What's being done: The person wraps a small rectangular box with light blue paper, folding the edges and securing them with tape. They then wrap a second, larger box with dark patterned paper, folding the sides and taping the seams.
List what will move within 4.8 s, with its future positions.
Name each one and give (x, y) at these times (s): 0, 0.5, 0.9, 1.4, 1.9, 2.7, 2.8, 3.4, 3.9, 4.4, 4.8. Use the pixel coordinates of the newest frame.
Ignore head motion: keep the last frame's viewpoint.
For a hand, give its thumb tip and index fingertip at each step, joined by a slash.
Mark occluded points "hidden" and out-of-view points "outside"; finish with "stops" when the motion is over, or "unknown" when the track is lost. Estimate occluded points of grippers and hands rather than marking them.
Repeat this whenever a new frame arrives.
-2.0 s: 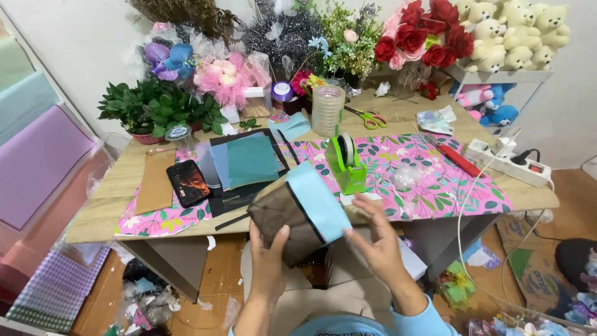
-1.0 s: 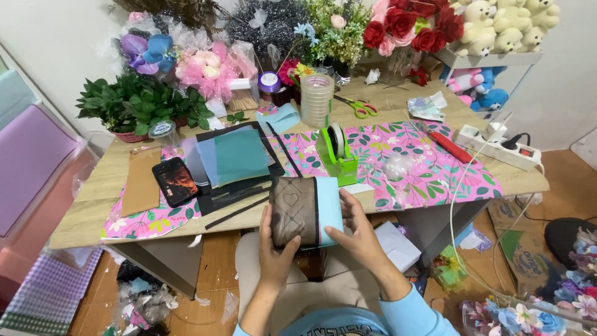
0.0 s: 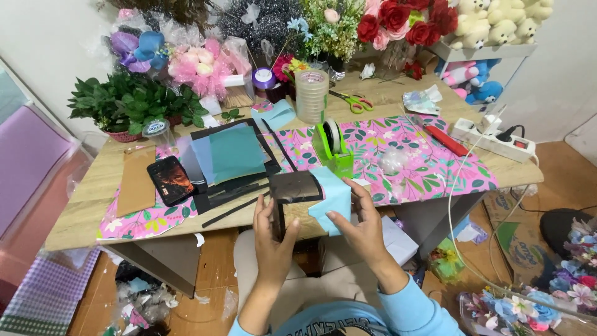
box wrapped in dark patterned and light blue paper: (308, 203) (308, 204) (304, 203) (304, 188) (310, 189) (315, 189) (316, 190) (314, 188) (320, 190) (319, 189) (304, 187)
left hand: (296, 221)/(276, 200) (297, 206)/(279, 191) (291, 201)/(276, 186) (302, 195)/(306, 184) (313, 176)/(319, 182) (309, 165)/(311, 173) (312, 165)/(312, 171) (335, 182)/(329, 183) (329, 183)/(325, 191) (329, 184)/(324, 193) (301, 182)/(300, 195)
right hand: (330, 212)/(344, 180) (320, 210)/(320, 197) (315, 216)/(314, 207) (320, 189)/(320, 187) (337, 175)/(333, 174) (342, 186)/(341, 177) (332, 185)/(344, 171) (334, 161)/(332, 159) (374, 134)/(371, 137) (400, 158)/(403, 150) (398, 162)/(423, 142)

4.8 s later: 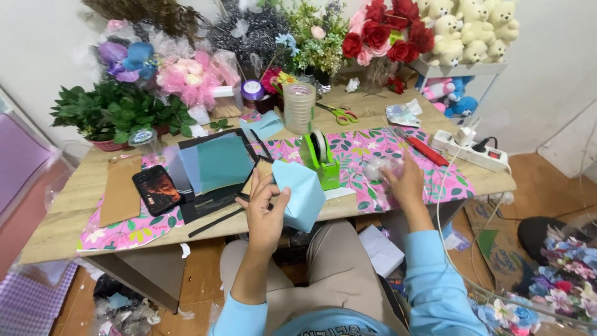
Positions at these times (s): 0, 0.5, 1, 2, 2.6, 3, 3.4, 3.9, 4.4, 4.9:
box wrapped in dark patterned and light blue paper: (290, 194) (296, 196) (296, 190) (286, 185) (285, 182) (285, 183) (284, 182) (299, 202) (294, 208) (296, 208)
left hand: (287, 189)/(286, 202) (282, 199)/(288, 175) (304, 209)/(305, 198) (279, 176)/(290, 180) (285, 170)/(287, 162) (282, 174)/(290, 175) (288, 171)/(283, 172) (281, 202)/(279, 193) (281, 207)/(281, 200) (286, 192)/(280, 201)
right hand: (381, 170)/(404, 151) (302, 229)/(334, 173) (333, 200)/(348, 171) (298, 214)/(313, 175) (291, 215)/(308, 174) (293, 213)/(308, 176) (298, 210)/(309, 177) (333, 177)/(332, 160) (315, 201)/(315, 187) (296, 214)/(306, 192)

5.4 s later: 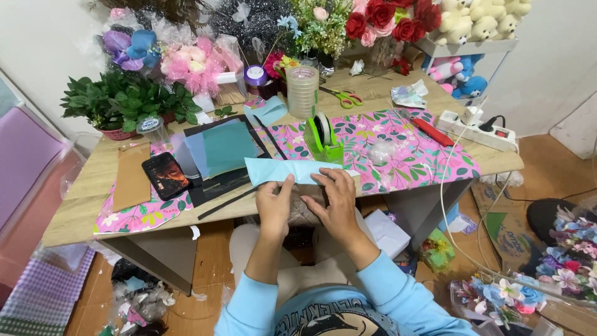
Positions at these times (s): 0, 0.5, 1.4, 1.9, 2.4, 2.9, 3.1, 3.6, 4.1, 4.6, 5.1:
right hand: (303, 196)/(312, 175) (303, 197)/(316, 174) (303, 196)/(314, 174) (308, 192)/(314, 173) (305, 189)/(309, 174) (307, 191)/(296, 178) (306, 191)/(294, 185) (309, 189)/(302, 188) (299, 194)/(297, 189) (304, 195)/(309, 176) (305, 195)/(312, 176)

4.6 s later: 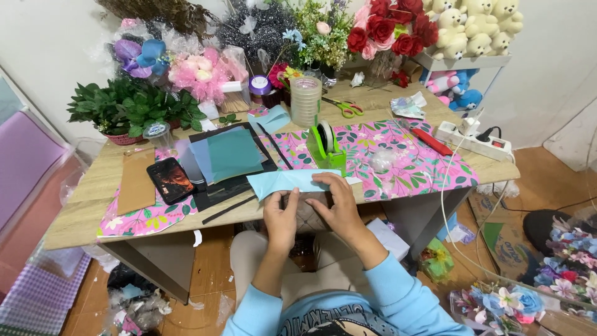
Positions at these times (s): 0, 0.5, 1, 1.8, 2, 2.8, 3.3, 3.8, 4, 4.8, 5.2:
right hand: (308, 199)/(313, 181) (310, 199)/(316, 181) (314, 198)/(321, 179) (318, 194)/(312, 176) (315, 193)/(316, 175) (311, 192)/(315, 172) (312, 192)/(310, 179) (313, 189)/(316, 190) (315, 188)/(316, 190) (365, 158)/(362, 155) (388, 157)/(386, 154)

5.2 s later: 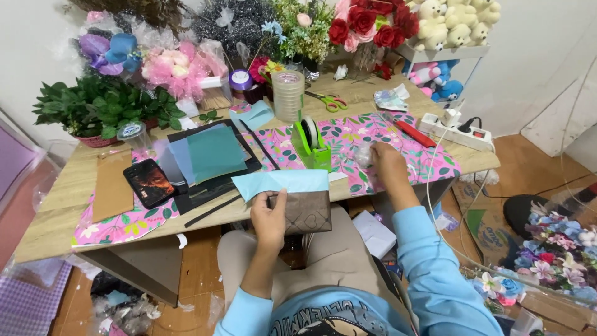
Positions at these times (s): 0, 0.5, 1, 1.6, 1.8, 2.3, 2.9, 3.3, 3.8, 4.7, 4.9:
box wrapped in dark patterned and light blue paper: (296, 201) (296, 201) (278, 198) (292, 201) (296, 200) (297, 195) (297, 193) (298, 191) stops
left hand: (283, 190)/(279, 196) (283, 189)/(280, 196) (253, 189)/(253, 191) (295, 201)/(256, 181) (289, 202)/(264, 185) (296, 206)/(275, 181) (297, 205)/(277, 180) (295, 196)/(281, 172) (299, 191)/(285, 169) stops
right hand: (374, 152)/(371, 148) (369, 162)/(370, 150) (318, 192)/(320, 158) (310, 206)/(324, 171) (313, 205)/(329, 174) (312, 200)/(331, 171) (314, 199)/(313, 181) (321, 184)/(317, 176) (319, 181)/(316, 179) (314, 185)/(314, 182) (316, 184)/(315, 182)

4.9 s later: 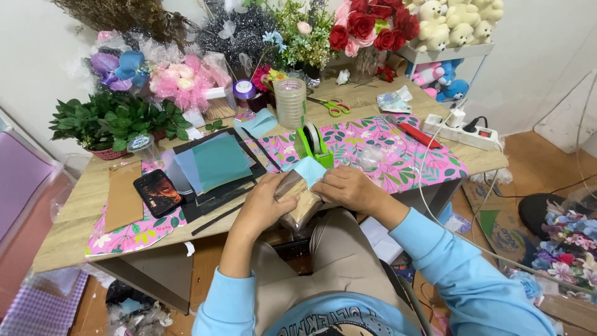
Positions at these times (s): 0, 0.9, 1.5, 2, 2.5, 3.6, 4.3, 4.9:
left hand: (300, 199)/(287, 175) (304, 196)/(288, 174) (306, 201)/(288, 176) (304, 205)/(300, 198) (316, 205)/(309, 199) (315, 203)/(315, 204) (315, 208)/(314, 207) (312, 205)/(311, 203)
right hand: (316, 189)/(316, 187) (318, 195)/(313, 191) (324, 182)/(320, 179) (321, 188)/(320, 185) (321, 202)/(318, 200) (329, 195)/(321, 172) (334, 195)/(315, 185) (318, 202)/(316, 197)

